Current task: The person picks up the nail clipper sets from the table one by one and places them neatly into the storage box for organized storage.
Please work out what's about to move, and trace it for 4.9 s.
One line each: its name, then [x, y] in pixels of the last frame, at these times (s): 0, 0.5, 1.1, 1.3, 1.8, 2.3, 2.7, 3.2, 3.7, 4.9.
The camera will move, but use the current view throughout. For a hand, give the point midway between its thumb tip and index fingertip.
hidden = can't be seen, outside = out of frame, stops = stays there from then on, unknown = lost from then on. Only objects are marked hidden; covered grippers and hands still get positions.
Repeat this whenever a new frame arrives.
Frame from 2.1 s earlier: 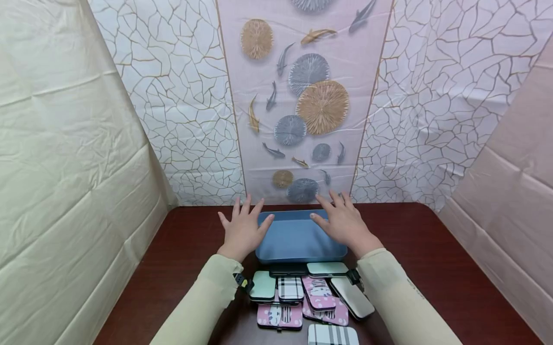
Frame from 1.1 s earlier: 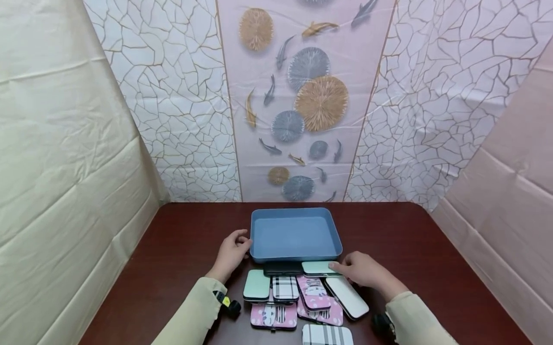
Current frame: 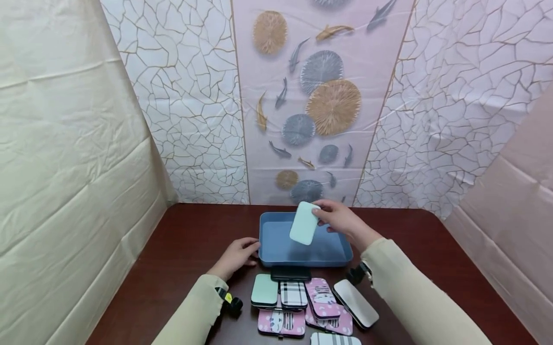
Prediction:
mint green nail clipper case: [305, 222] [278, 237] [272, 246] stops
white nail clipper case: [356, 303] [356, 303] [356, 303] [356, 303] [356, 303] [356, 303] [356, 303] [356, 303] [357, 302] [341, 260]
right hand: [316, 208] [285, 219] [278, 230] [278, 232] [282, 233] [286, 231] [308, 233] [356, 274] [361, 295] [350, 254]

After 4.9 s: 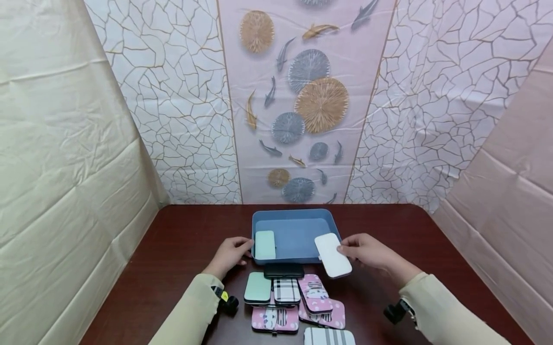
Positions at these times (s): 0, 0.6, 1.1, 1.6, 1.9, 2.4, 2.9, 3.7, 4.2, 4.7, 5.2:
white nail clipper case: [333, 255] [300, 232] [289, 238] [285, 242] stops
right hand: [341, 249] [312, 225] [300, 233] [299, 237] [299, 238] [297, 240] [297, 236] [296, 235] [298, 230] [307, 244] [325, 274]

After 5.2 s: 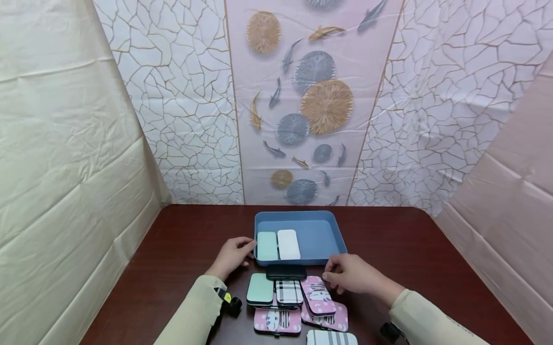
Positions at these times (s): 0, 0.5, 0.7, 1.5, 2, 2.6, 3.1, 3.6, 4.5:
pink cartoon nail clipper case: [318, 295] [318, 295] [318, 296] [329, 286] [323, 249] [311, 238] [310, 243] stops
right hand: [329, 275] [326, 282] [325, 281] [334, 273] [332, 238] [321, 227] [319, 232] [319, 235] [317, 238]

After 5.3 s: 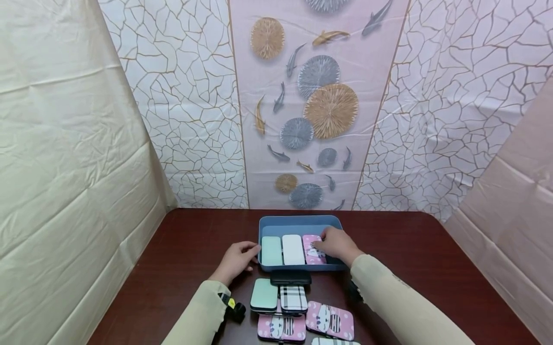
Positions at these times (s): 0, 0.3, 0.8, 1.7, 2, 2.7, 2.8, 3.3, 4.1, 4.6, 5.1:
black nail clipper case: [290, 278] [290, 278] [290, 277] [293, 276] [319, 273] [345, 283] [345, 284] [343, 283] [336, 288] [331, 290] [334, 274]
right hand: [323, 241] [323, 237] [310, 266] [312, 273] [336, 271] [360, 264] [359, 265] [351, 263] [341, 270] [338, 276] [342, 257]

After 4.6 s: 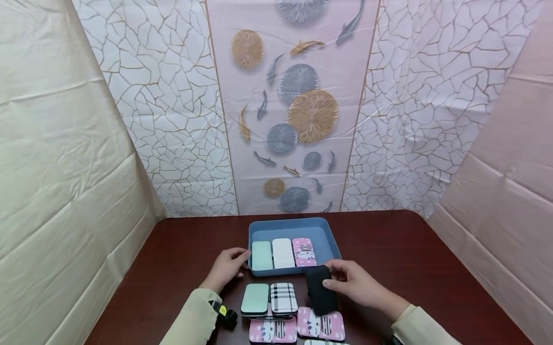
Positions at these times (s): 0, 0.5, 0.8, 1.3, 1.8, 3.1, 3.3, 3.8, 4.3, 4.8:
black nail clipper case: [321, 290] [323, 274] [329, 243] [325, 245] [324, 245] [322, 250] [323, 250] [322, 252] [322, 249] [321, 246]
right hand: [326, 275] [329, 257] [338, 232] [333, 233] [332, 232] [329, 237] [323, 239] [318, 240] [313, 249] [293, 282]

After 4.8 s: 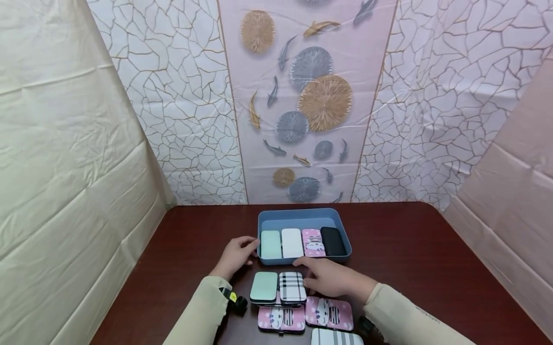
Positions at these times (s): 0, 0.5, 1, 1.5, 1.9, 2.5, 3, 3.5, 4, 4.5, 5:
plaid nail clipper case: [293, 287] [293, 283] [294, 253] [288, 218] [283, 218] [280, 220] [280, 222] [280, 222] [280, 223] [281, 223] [272, 223]
right hand: [303, 274] [300, 272] [301, 247] [293, 209] [286, 209] [283, 212] [282, 214] [283, 213] [286, 214] [290, 215] [276, 223]

